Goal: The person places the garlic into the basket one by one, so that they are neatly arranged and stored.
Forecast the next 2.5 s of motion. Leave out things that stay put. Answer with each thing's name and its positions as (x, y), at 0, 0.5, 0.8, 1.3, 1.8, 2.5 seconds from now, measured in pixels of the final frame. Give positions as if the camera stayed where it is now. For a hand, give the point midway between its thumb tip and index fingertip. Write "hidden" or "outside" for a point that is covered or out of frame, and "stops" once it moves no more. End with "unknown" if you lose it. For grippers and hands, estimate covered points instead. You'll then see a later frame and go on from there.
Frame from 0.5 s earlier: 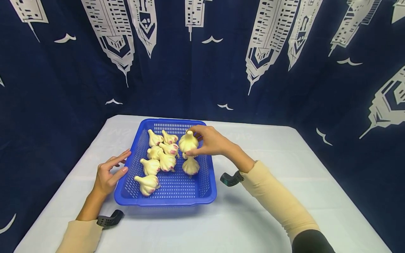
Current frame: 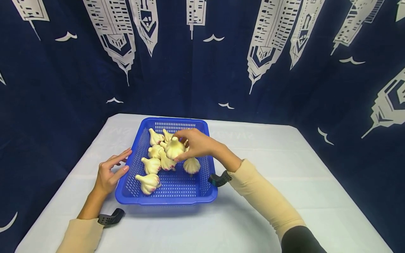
cream-colored garlic bulb: (175, 149) (169, 163) (167, 169) (168, 177) (167, 182) (165, 184)
right hand: (179, 151) (172, 163) (171, 170) (171, 178) (171, 182) (169, 180)

